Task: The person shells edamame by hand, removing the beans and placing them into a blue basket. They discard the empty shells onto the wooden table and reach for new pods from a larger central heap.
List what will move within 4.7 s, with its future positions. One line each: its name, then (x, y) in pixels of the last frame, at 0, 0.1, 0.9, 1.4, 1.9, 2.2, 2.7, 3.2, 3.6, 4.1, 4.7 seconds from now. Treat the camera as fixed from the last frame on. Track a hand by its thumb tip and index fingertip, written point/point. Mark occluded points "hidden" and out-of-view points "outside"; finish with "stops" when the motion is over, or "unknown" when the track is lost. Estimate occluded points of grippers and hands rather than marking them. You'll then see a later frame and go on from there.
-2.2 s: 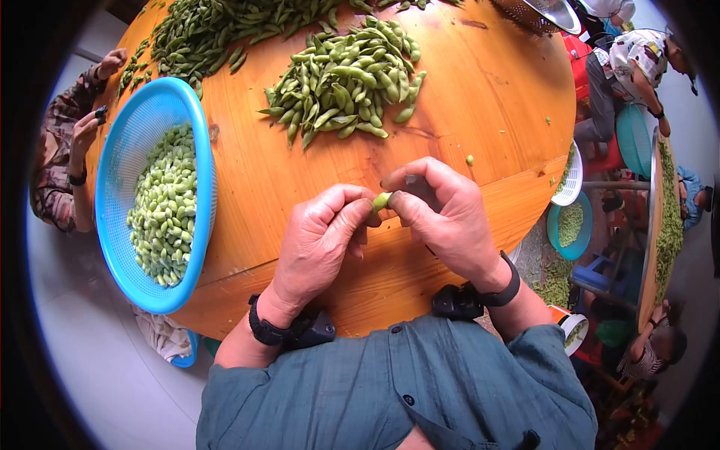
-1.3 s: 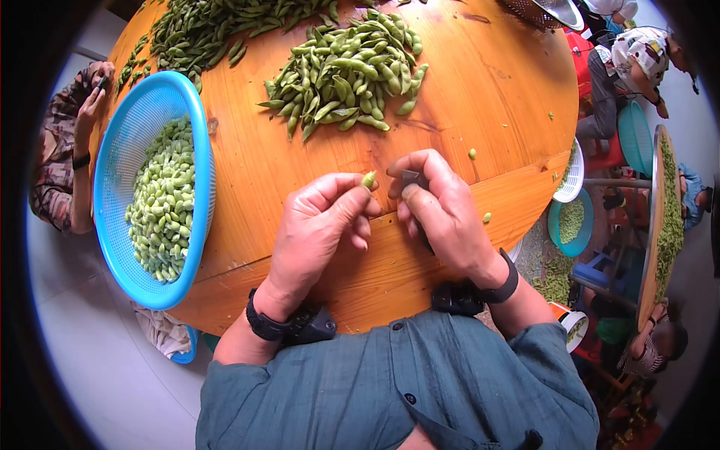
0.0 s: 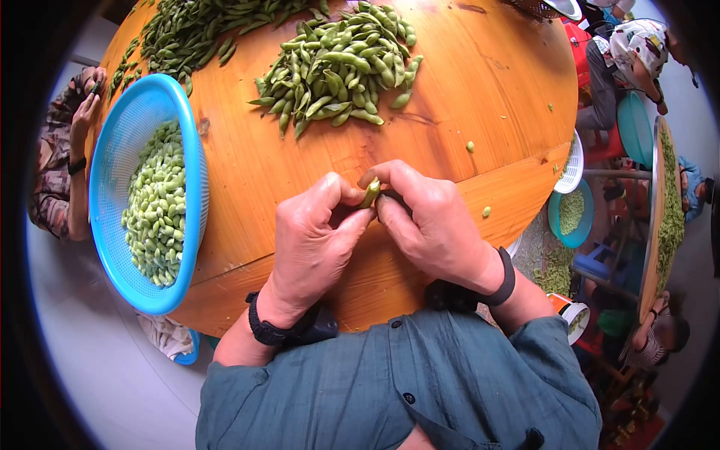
green edamame pod: (371, 192) (371, 197) (368, 196) (381, 196) (380, 201) (368, 203) (372, 213) (393, 200) (408, 190) (442, 179) (479, 168)
green edamame pod: hidden hidden hidden hidden hidden hidden hidden hidden (368, 116) (370, 119) (379, 185)
small black-handled knife: (390, 196) hidden hidden hidden (433, 242) (402, 193) (402, 191) (401, 190) (405, 197) (411, 206) (416, 216)
left hand: (366, 207)/(355, 207) (371, 215)/(357, 211) (375, 210)/(370, 210) (367, 188)/(383, 197) (364, 191)/(368, 189) (354, 181)/(359, 176) (362, 180)/(379, 189) (372, 202)/(374, 190) (365, 183)/(370, 177) (356, 127)/(356, 113) (365, 195)/(372, 188)
right hand: (385, 193)/(380, 183) (386, 199)/(382, 191) (388, 202)/(388, 204) (405, 198)/(400, 194) (391, 197)/(387, 197) (389, 194)/(382, 186) (391, 198)/(397, 196) (393, 191)/(406, 185) (423, 184)/(425, 177) (468, 171)/(464, 161) (402, 187)/(388, 184)

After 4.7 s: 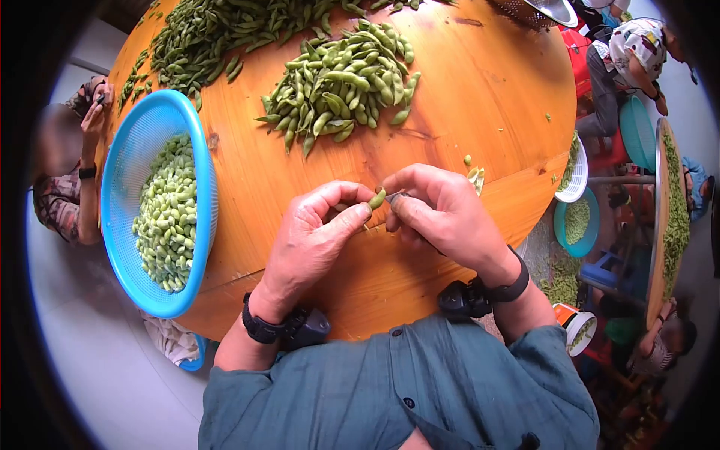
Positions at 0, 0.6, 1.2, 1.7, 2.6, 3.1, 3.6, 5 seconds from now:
green edamame pod: (377, 199) (379, 204) (378, 218) (379, 203) (385, 204) (375, 217) (376, 213) (387, 232)
small black-handled knife: (414, 228) hidden hidden hidden hidden (415, 254) (416, 249) (417, 209)
left hand: (365, 208)/(372, 202) (370, 214)/(369, 212) (360, 212)/(364, 210) (373, 204)/(368, 209) (369, 192)/(378, 199) (382, 225)/(382, 218) (367, 211)/(382, 222) (375, 227)/(367, 224)
right hand: (400, 201)/(387, 198) (400, 203)/(392, 192) (399, 210)/(397, 206) (401, 204)/(398, 203) (389, 211)/(395, 193) (379, 211)/(381, 209) (388, 199)/(388, 203) (391, 213)/(387, 211)

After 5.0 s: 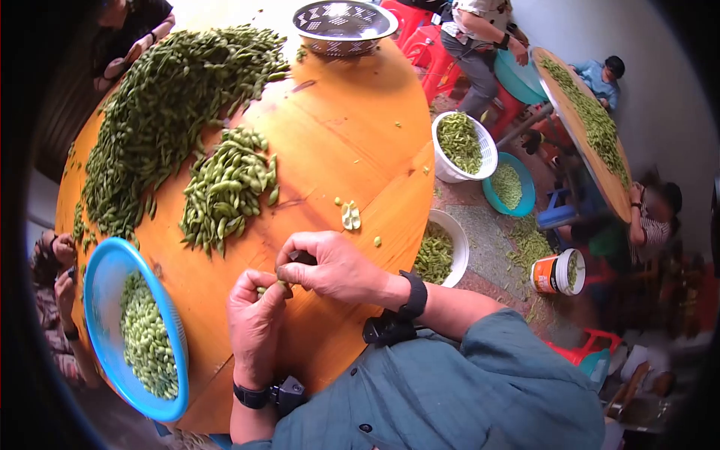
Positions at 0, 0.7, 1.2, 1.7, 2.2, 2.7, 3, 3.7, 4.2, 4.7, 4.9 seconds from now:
green edamame pod: (281, 283) (278, 287) (277, 290) (291, 288) (264, 282) (272, 291) (289, 289) (272, 281) hidden hidden hidden
green edamame pod: hidden hidden hidden hidden hidden hidden hidden hidden (223, 237) (261, 272) (269, 275)
small black-handled knife: (302, 259) (322, 293) (332, 317) (342, 310) hidden hidden hidden hidden hidden (281, 275) (281, 278)
left hand: (280, 285)/(275, 285) (282, 290)/(265, 287) (269, 292)/(267, 298) (283, 280)/(276, 285) (249, 273)/(265, 287) (263, 280)/(280, 293) (273, 277)/(285, 290) (261, 272)/(275, 280) (224, 235)/(215, 232) (253, 281)/(256, 279) (261, 283)/(264, 281)
right hand: (283, 270)/(282, 270) (276, 273)/(282, 282) (281, 278)/(287, 290) (294, 274)/(299, 285) (268, 281)/(276, 283) (318, 278)/(313, 252) (293, 290)/(281, 280) (283, 279)/(277, 275) (293, 272)/(284, 271) (281, 275)/(271, 270) (284, 278)/(277, 279)

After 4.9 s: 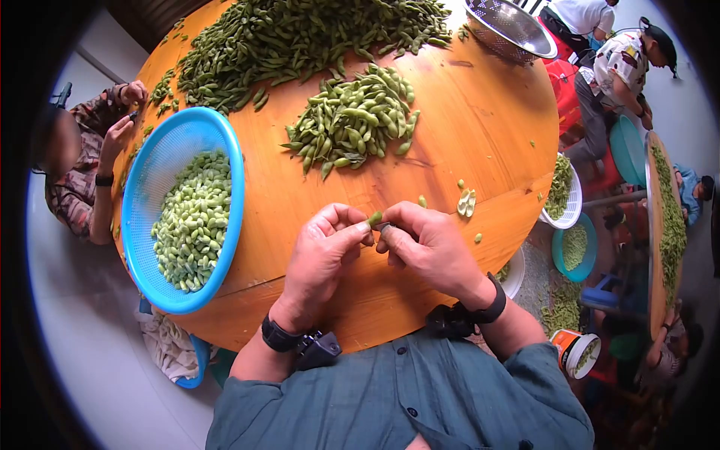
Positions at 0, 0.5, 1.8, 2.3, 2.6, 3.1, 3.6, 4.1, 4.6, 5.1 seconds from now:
green edamame pod: (375, 219) (378, 221) (379, 222) (381, 226) (373, 220) (369, 227) (370, 231) (367, 231) (372, 235) (375, 234)
small black-handled knife: (385, 227) hidden hidden (418, 264) hidden hidden hidden (411, 260) (399, 229) (403, 250)
left hand: (364, 223)/(366, 223) (376, 234)/(367, 235) (365, 228)/(367, 226) (378, 234)/(366, 229) (373, 230)/(366, 227) (368, 232)/(363, 237) (362, 224)/(364, 237) (350, 213)/(360, 231) (359, 218)/(375, 240) (361, 219)/(372, 233)
right hand: (389, 228)/(378, 227) (388, 226)/(384, 222) (385, 220)/(382, 223) (390, 230)/(385, 235) (383, 223)/(380, 228) (378, 232)/(377, 238) (380, 232)/(376, 237) (382, 230)/(379, 241) (379, 235)/(375, 224) (381, 227)/(383, 219)

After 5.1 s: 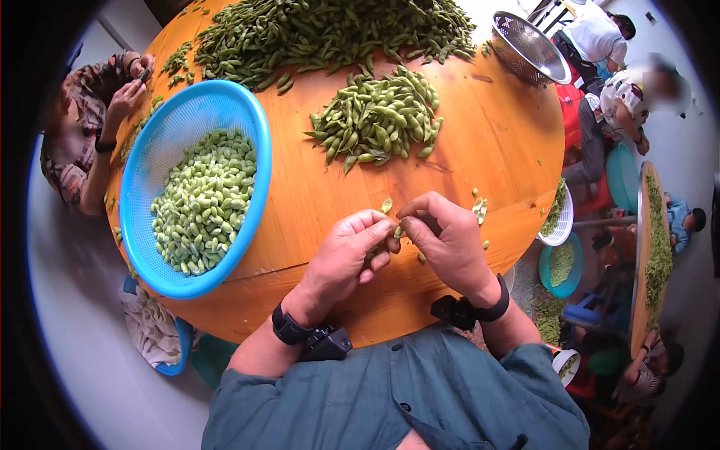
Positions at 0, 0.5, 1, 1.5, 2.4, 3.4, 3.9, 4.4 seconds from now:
small black-handled knife: (426, 249) (427, 268) hidden hidden hidden (427, 258) (417, 243) (408, 230)
left hand: (387, 215)/(395, 230) (398, 235)/(393, 232) (211, 198)/(211, 189) (368, 169)/(366, 155) (379, 216)/(385, 212) (381, 212)/(382, 206) (385, 218)/(385, 218) (381, 223)/(378, 216)
right hand: (405, 225)/(407, 217) (404, 229)/(412, 222) (391, 223)/(391, 214) (426, 221)/(424, 214) (408, 213)/(400, 207) (407, 206)/(395, 206) (412, 214)/(411, 197) (405, 231)/(401, 213)

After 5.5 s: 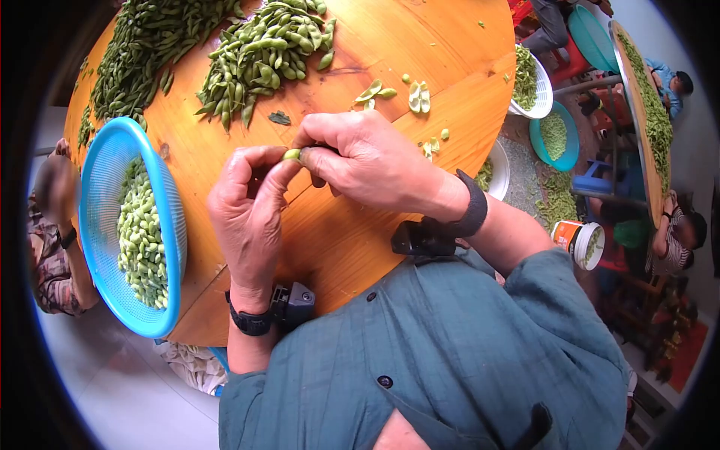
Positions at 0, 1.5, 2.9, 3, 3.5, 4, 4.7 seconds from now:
green edamame pod: (292, 155) (302, 167) (375, 104) (373, 91) hidden hidden hidden
green edamame pod: hidden (292, 141) (276, 148) (289, 144) (313, 147) (316, 152) (308, 167)
small black-handled knife: hidden hidden hidden hidden (334, 146) (339, 145) (367, 185)
left hand: (290, 161)/(282, 156) (286, 162)/(311, 181) (263, 157)/(277, 156) (273, 151)/(285, 149) (301, 158)/(307, 156) (314, 168)/(310, 166) (289, 167)/(305, 174)
right hand: (310, 154)/(308, 157) (309, 169)/(318, 161) (387, 108)/(382, 108) (389, 105)/(380, 93) (339, 147)/(326, 137) (330, 144)/(323, 138) (324, 160)/(310, 160)

